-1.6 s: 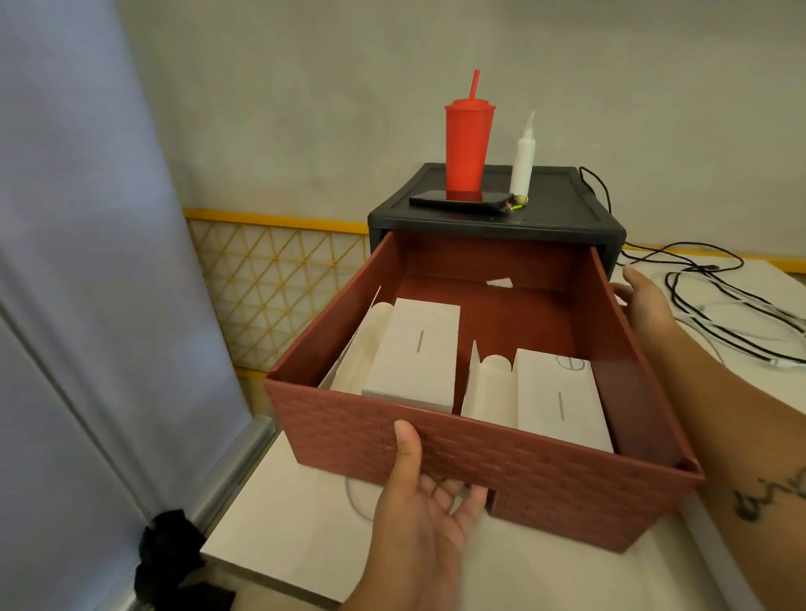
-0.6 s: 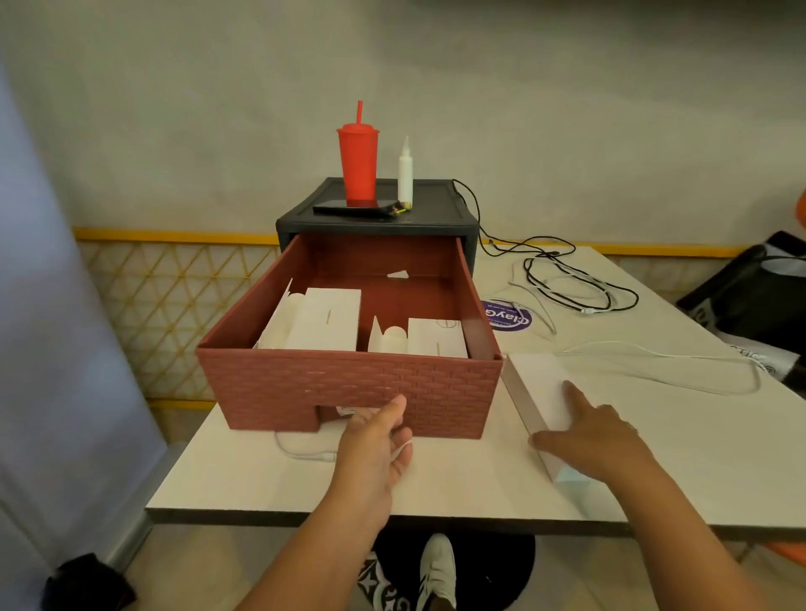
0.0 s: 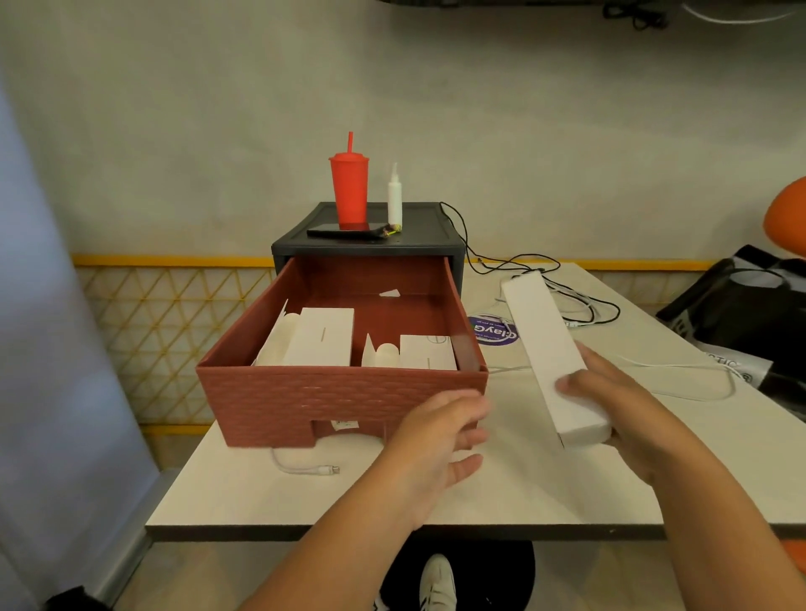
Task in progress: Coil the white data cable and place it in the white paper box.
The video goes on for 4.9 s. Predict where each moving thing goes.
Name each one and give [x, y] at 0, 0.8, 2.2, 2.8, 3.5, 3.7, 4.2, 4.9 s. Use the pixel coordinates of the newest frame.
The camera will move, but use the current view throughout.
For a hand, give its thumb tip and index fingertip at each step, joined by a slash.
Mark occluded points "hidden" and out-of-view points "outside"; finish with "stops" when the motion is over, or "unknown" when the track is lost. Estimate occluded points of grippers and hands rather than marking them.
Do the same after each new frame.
red woven-pattern plastic drawer: [349, 355] [349, 355] [375, 348] [381, 340] [354, 352] [351, 350] [365, 315] [372, 298]
long closed white box: [554, 359] [415, 296] [423, 309] [423, 299] [405, 268] stops
left hand: [486, 398]/[487, 390] [398, 281]/[397, 283] [412, 331]/[414, 303] [416, 320]/[421, 288] [300, 380]/[291, 378] [300, 368]/[288, 370] [325, 311]/[315, 312] [334, 285]/[329, 281]
right hand: [557, 390]/[548, 337] [452, 284]/[450, 276] [451, 307]/[447, 299] [447, 305]/[446, 293] [436, 408]/[459, 371] [445, 393]/[459, 367] [442, 328]/[456, 313] [434, 301]/[450, 293]

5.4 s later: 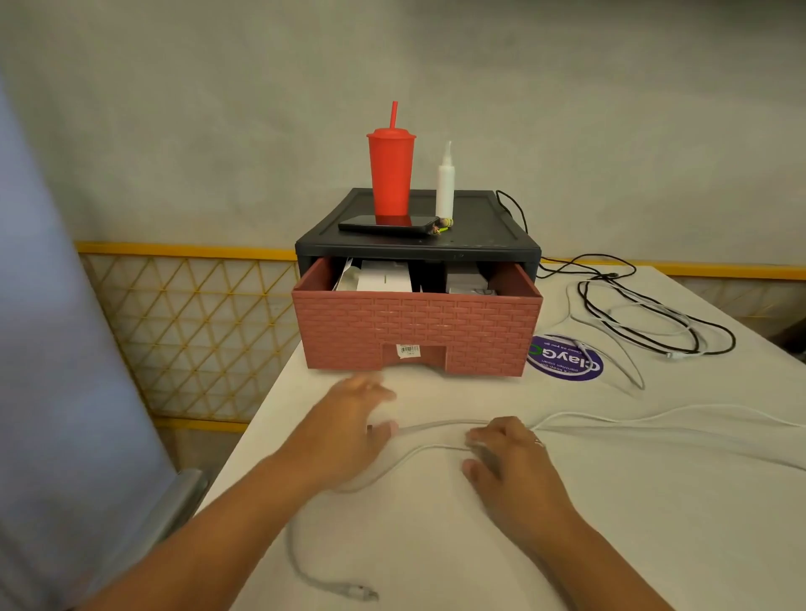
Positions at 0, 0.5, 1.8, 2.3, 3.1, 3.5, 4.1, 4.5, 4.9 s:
white data cable: [441, 425] [449, 458] [435, 380] [407, 413] [493, 114] outside [467, 353] [374, 403] hidden
left hand: [396, 416]/[398, 381] [348, 484]/[359, 447] [255, 189]/[255, 153] [305, 193]/[238, 101] [270, 164]/[276, 93] [293, 281]/[321, 250] [290, 353]/[303, 335] [347, 361]/[377, 337] [340, 335]/[381, 320]
right hand: [465, 459]/[463, 437] [517, 463]/[498, 461] [516, 445]/[514, 439] [511, 443]/[511, 429] [620, 218]/[596, 159] outside/[787, 30] [712, 319]/[655, 280] [541, 428]/[505, 384] [420, 313]/[408, 354]

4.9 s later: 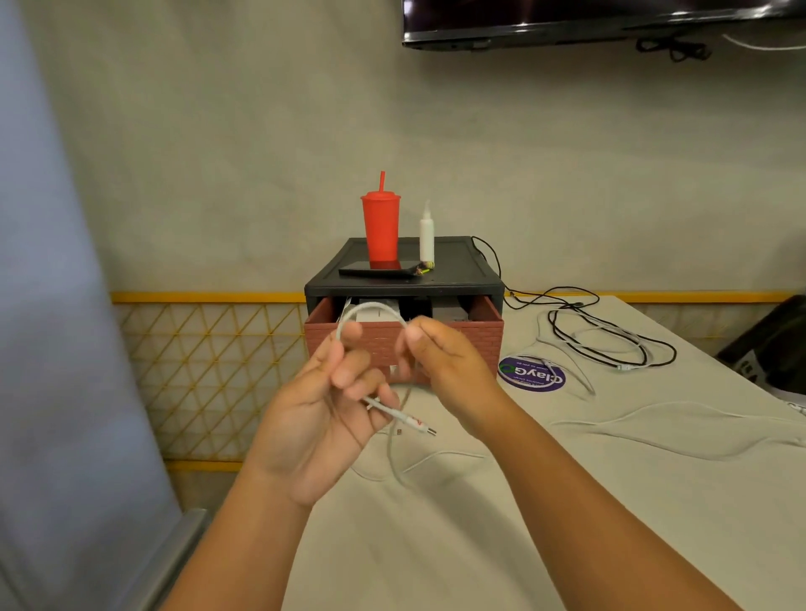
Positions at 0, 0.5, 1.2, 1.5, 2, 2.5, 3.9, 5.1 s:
white data cable: [393, 353] [395, 399] [459, 439] [456, 439] [466, 410] [452, 412] [390, 390] [451, 426]
left hand: [352, 334]/[375, 325] [374, 356]/[387, 368] [447, 405]/[448, 440] [439, 404]/[454, 429] [423, 429]/[435, 422] [421, 409]/[433, 419] [388, 378]/[397, 343] [448, 428]/[456, 414]
right hand: [401, 327]/[394, 355] [430, 445]/[415, 465] [436, 400]/[439, 411] [457, 378]/[458, 418] [498, 373]/[484, 402] [476, 371]/[462, 398] [438, 464]/[446, 479] [468, 376]/[458, 404]

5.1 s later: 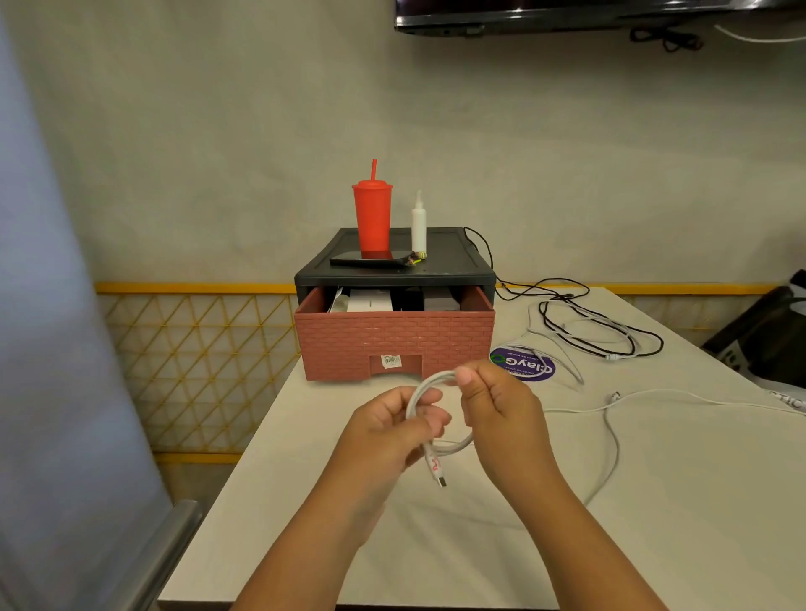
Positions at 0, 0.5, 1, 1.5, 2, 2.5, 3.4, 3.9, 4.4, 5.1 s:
white data cable: [441, 413] [395, 389] [396, 385] [422, 429] [388, 413] [359, 342] [399, 358] [419, 372] [422, 378] [410, 376]
left hand: [437, 416]/[446, 402] [359, 365]/[410, 356] [422, 396]/[427, 399] [426, 423]/[430, 446] [372, 379]/[390, 399] [334, 336]/[359, 318] [417, 370]/[420, 375] [414, 353]/[422, 373] [403, 352]/[407, 374] [393, 349]/[400, 370]
right hand: [458, 364]/[447, 392] [449, 416]/[438, 427] [431, 441]/[410, 445] [500, 408]/[491, 391] [515, 399]/[515, 366] [428, 359]/[414, 349] [421, 399]/[419, 404] [461, 349]/[458, 350] [448, 357]/[441, 356] [407, 387]/[407, 381]

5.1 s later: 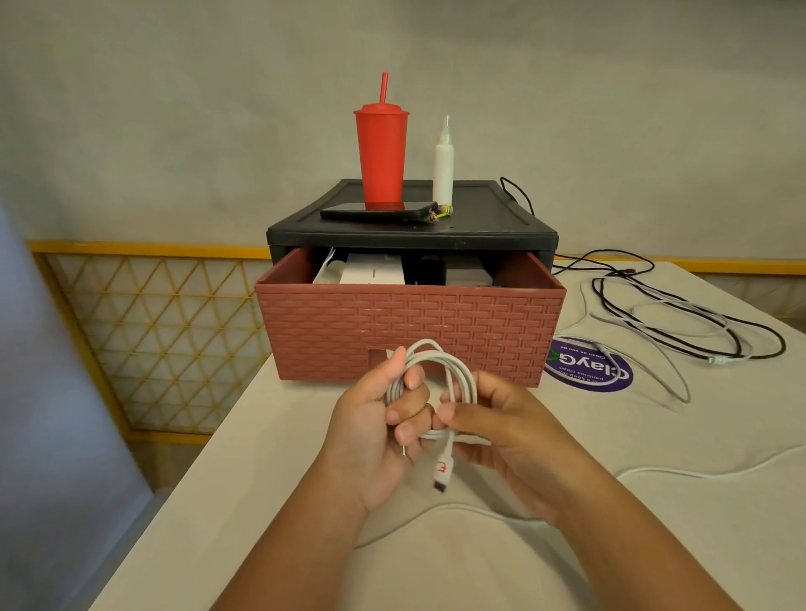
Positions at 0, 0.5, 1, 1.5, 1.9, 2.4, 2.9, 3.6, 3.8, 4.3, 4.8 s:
white data cable: [432, 393] [415, 389] [451, 409] [459, 396] [459, 392] [465, 395] [584, 404] [613, 417] [602, 417] stops
left hand: [405, 347]/[415, 385] [394, 343]/[400, 382] [431, 377]/[447, 397] [437, 367]/[448, 400] [432, 369]/[448, 393] [437, 375]/[463, 382] [461, 413]/[471, 407] [454, 412]/[458, 403] [431, 379]/[433, 369] [367, 332]/[399, 351] [358, 333]/[397, 345]
right hand: [427, 413]/[426, 399] [464, 435]/[448, 384] [514, 383]/[485, 389] [459, 391]/[474, 365] [471, 399]/[471, 352] [482, 386]/[480, 350] [594, 392]/[587, 395] [627, 366]/[619, 391] [608, 354]/[593, 369] [544, 347]/[562, 308] [535, 249]/[518, 281]

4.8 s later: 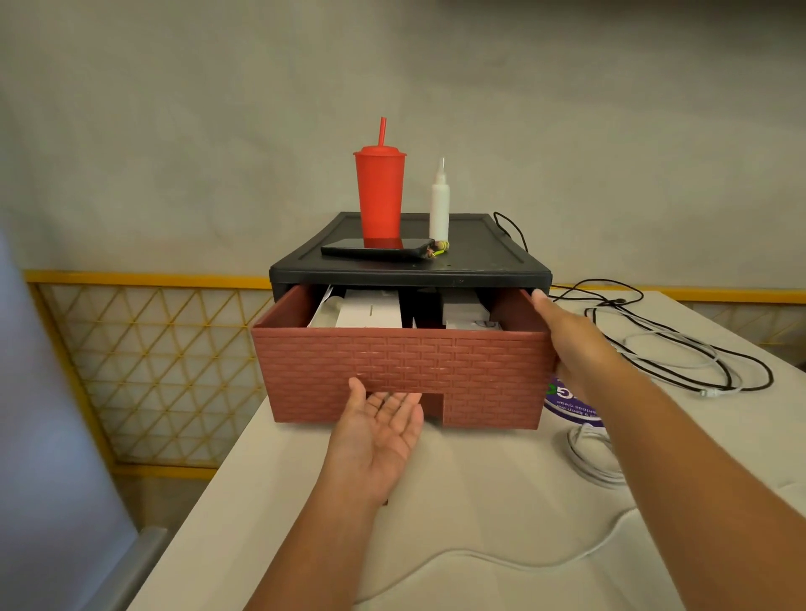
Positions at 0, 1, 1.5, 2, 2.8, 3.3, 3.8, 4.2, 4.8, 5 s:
red woven-pattern plastic drawer: [405, 359] [400, 378] [398, 411] [390, 413] [384, 409] [404, 382] [405, 349] [406, 338] stops
white paper box with open flap: [363, 310] [363, 310] [363, 310] [363, 310] [340, 306] [643, 319] [574, 357] [556, 374] [466, 393] [429, 385]
left hand: [360, 372]/[399, 384] [330, 380]/[392, 390] [312, 425]/[380, 425] [315, 433]/[376, 427] [347, 423]/[381, 429] [382, 398]/[398, 404] [394, 353]/[399, 359] [395, 342]/[407, 358] [424, 434]/[393, 353] [391, 437]/[357, 342]
right hand: [531, 290]/[515, 319] [520, 270]/[535, 289] [523, 272]/[538, 290] [365, 317]/[392, 317] [369, 280]/[369, 283] [674, 340]/[664, 309] [571, 394]/[563, 350] [549, 403]/[551, 366] [474, 441]/[469, 412] [519, 429]/[518, 419]

